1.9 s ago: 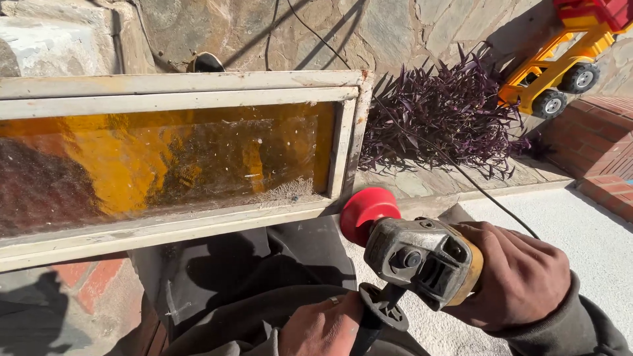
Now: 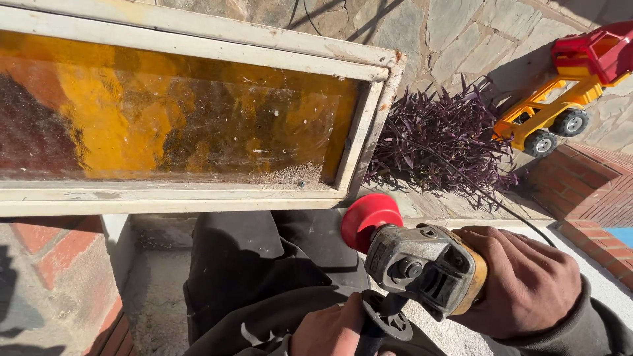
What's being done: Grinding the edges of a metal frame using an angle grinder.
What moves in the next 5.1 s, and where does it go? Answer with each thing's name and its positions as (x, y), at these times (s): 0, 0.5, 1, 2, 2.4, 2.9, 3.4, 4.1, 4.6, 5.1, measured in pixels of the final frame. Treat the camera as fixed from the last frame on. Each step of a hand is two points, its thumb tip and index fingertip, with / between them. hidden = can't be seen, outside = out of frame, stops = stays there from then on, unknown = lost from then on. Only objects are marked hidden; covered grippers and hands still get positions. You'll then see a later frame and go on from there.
angle grinder with red wire cup brush: (417, 265) (397, 276) (330, 286) (315, 295) (327, 293) (325, 293) (311, 296) (323, 295) (347, 292) (359, 290)
right hand: (442, 295)/(471, 235) (413, 300)/(438, 254) (331, 318)/(379, 271) (313, 336)/(365, 279) (315, 331)/(368, 278) (314, 329)/(365, 278) (315, 332)/(366, 278) (328, 329)/(375, 274) (349, 326)/(394, 274) (352, 321)/(397, 272)

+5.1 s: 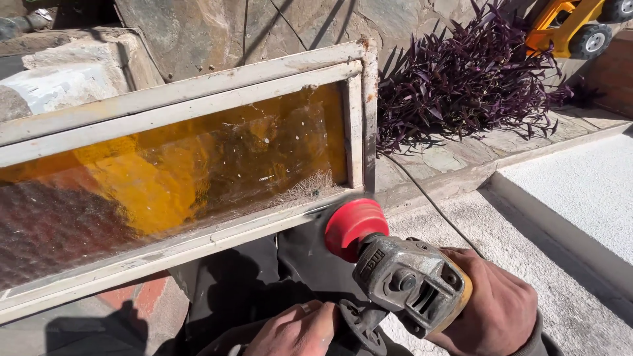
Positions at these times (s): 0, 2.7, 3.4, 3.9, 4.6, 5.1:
angle grinder with red wire cup brush: (405, 278) (529, 37) (400, 135) (408, 53) (397, 136) (336, 154)
left hand: (321, 333)/(324, 301) (604, 317)/(560, 275) outside/(517, 22) outside (562, 67)/(493, 68) (533, 84)/(467, 68)
right hand: (401, 316)/(439, 255) (522, 6)/outside (454, 230)/(339, 270) (476, 188)/(351, 218) (462, 184)/(335, 210) (417, 193)/(273, 228)

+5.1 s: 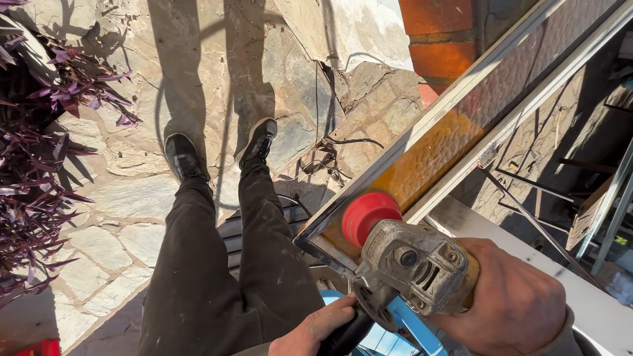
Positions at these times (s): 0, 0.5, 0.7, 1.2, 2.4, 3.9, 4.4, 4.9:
angle grinder with red wire cup brush: (412, 260) (434, 241) (438, 237) (428, 245) (447, 225) (448, 227) (399, 271) (441, 232)
left hand: (341, 339)/(347, 307) (363, 323)/(376, 299) (369, 322)/(373, 301) (349, 343)/(365, 316) (377, 317)/(386, 306) (378, 314)/(376, 300) outside (360, 331)/(374, 322)
right hand: (412, 303)/(459, 243) (445, 278)/(482, 221) (443, 275)/(482, 219) (430, 287)/(471, 230) (455, 262)/(488, 201) (443, 262)/(494, 208) (394, 310)/(434, 247) (432, 268)/(476, 209)

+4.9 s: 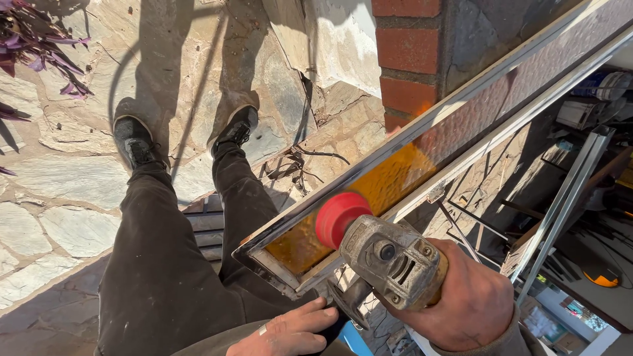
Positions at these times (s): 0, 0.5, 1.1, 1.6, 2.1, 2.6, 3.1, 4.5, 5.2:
angle grinder with red wire cup brush: (391, 256) (436, 221) (450, 210) (465, 198) (482, 184) (496, 171) (514, 157) (543, 135) (537, 137)
left hand: (298, 349)/(314, 340) (363, 302)/(370, 303) (384, 291)/(385, 290) (394, 295)/(397, 279) (425, 262)/(423, 262) (445, 240)/(439, 249) (462, 225)/(461, 234) (490, 200)/(489, 206) (483, 204)/(484, 211)
right hand: (378, 290)/(425, 238) (428, 255)/(474, 205) (440, 246)/(481, 201) (456, 229)/(498, 185) (470, 215)/(512, 170) (485, 207)/(523, 161) (502, 197)/(539, 150) (515, 179)/(561, 142) (520, 176)/(559, 141)

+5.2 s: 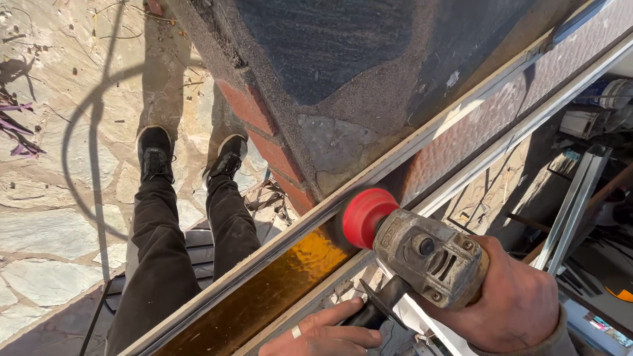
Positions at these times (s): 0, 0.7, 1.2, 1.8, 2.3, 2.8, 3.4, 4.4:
angle grinder with red wire cup brush: (427, 252) (462, 224) (435, 241) (495, 198) (514, 180) (532, 166) (563, 144) (524, 172)
left hand: (343, 351)/(351, 354) (395, 312)/(398, 313) (362, 319)/(367, 294) (449, 284)/(444, 284) (476, 259)/(469, 262) (503, 241)/(490, 243) (552, 218)/(521, 222) (478, 253)/(477, 252)
right hand: (417, 290)/(464, 247) (452, 264)/(496, 217) (439, 278)/(480, 212) (477, 239)/(522, 201) (497, 226)/(539, 183) (513, 212)/(550, 172) (532, 194)/(576, 154) (503, 211)/(550, 165)

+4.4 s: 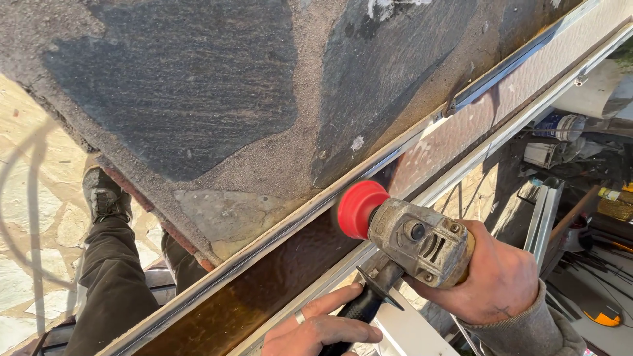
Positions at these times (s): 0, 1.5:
angle grinder with red wire cup brush: (417, 238) (436, 226)
left hand: (363, 333)/(363, 331) (391, 315)/(380, 308)
right hand: (407, 275)/(449, 226) (419, 263)/(457, 223)

